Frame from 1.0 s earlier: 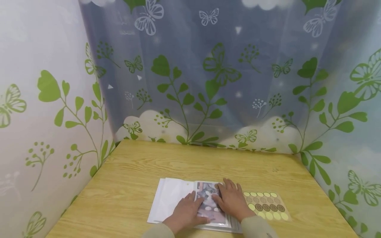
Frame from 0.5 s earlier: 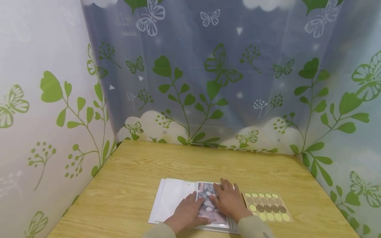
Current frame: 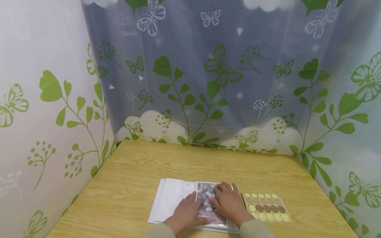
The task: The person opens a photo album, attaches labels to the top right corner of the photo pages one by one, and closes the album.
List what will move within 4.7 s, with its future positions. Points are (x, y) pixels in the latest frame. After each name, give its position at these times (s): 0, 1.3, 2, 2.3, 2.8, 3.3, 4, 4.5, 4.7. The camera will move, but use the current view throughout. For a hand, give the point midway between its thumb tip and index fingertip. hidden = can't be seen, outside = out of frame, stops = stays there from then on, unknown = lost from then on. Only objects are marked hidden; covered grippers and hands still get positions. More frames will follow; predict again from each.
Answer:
right hand: (211, 188) (218, 189) (214, 186) (211, 185) (219, 186) (225, 189) (227, 194) (225, 198) (225, 198)

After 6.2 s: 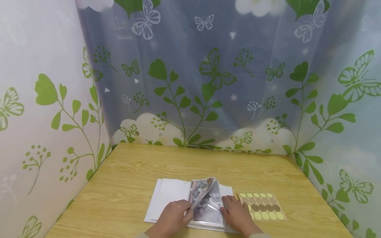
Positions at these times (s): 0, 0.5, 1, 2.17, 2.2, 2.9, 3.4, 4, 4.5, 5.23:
left hand: (190, 207) (184, 206) (179, 203) (158, 199) (158, 200) (155, 206) (153, 203) (167, 194) (192, 189) (219, 191)
right hand: (220, 198) (220, 198) (220, 198) (220, 198) (220, 198) (220, 198) (221, 198) (222, 196) (227, 192) (252, 189)

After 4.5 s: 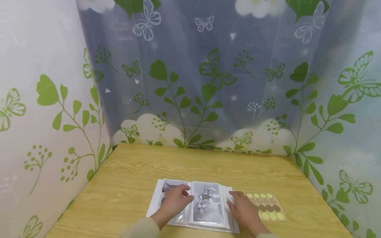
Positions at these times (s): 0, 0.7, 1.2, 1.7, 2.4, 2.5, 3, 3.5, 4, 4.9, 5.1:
sheet of round stickers: (262, 206) (262, 206) (262, 206) (262, 206) (260, 206) (260, 207) (254, 198) (243, 187) (231, 185) (225, 184) (225, 185)
left hand: (192, 189) (219, 191) (232, 193) (239, 201) (238, 209) (238, 210) (237, 197) (224, 184) (214, 178) (213, 181) (213, 182)
right hand: (228, 192) (252, 190) (270, 192) unknown

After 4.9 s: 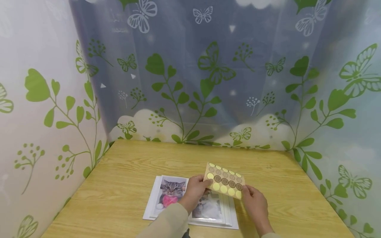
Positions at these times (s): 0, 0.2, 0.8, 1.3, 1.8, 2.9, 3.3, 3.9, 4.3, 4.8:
sheet of round stickers: (224, 181) (224, 182) (219, 185) (214, 184) (214, 187) (216, 186) (216, 189) (216, 193) stops
left hand: (211, 177) (211, 178) (210, 181) (212, 183) (214, 183) (215, 187) (214, 182) (213, 184) stops
right hand: (242, 182) (242, 183) (230, 181) (215, 182) stops

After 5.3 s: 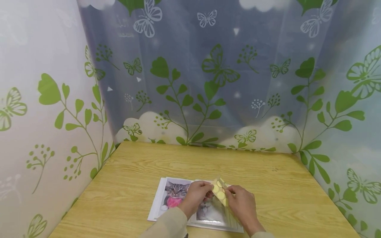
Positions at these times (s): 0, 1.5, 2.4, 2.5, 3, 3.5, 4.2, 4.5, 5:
sheet of round stickers: (223, 194) (236, 201) (254, 210) stops
round tan sticker: (224, 187) (243, 184) (242, 184) (241, 184) (234, 186) (225, 185) (212, 184) (208, 183) (203, 182)
left hand: (213, 184) (217, 191) (232, 201) (231, 201) (219, 192) (202, 188) (180, 192) (180, 195) (179, 196)
right hand: (224, 187) (243, 182) (243, 181) (242, 181) (235, 182) (227, 181) (213, 179) (210, 179) (204, 178)

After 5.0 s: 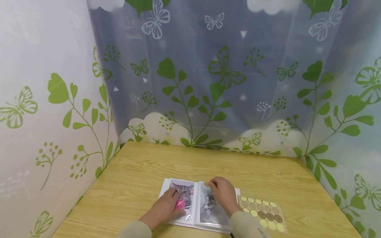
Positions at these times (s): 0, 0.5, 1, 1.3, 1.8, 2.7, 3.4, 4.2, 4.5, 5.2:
round tan sticker: (207, 184) (201, 182) (197, 180) (195, 180) (193, 180) (191, 185) (190, 185) (190, 186) (190, 186) hidden
right hand: (208, 180) (203, 178) (199, 177) (197, 176) (196, 176) (191, 182) (191, 183) (190, 185) stops

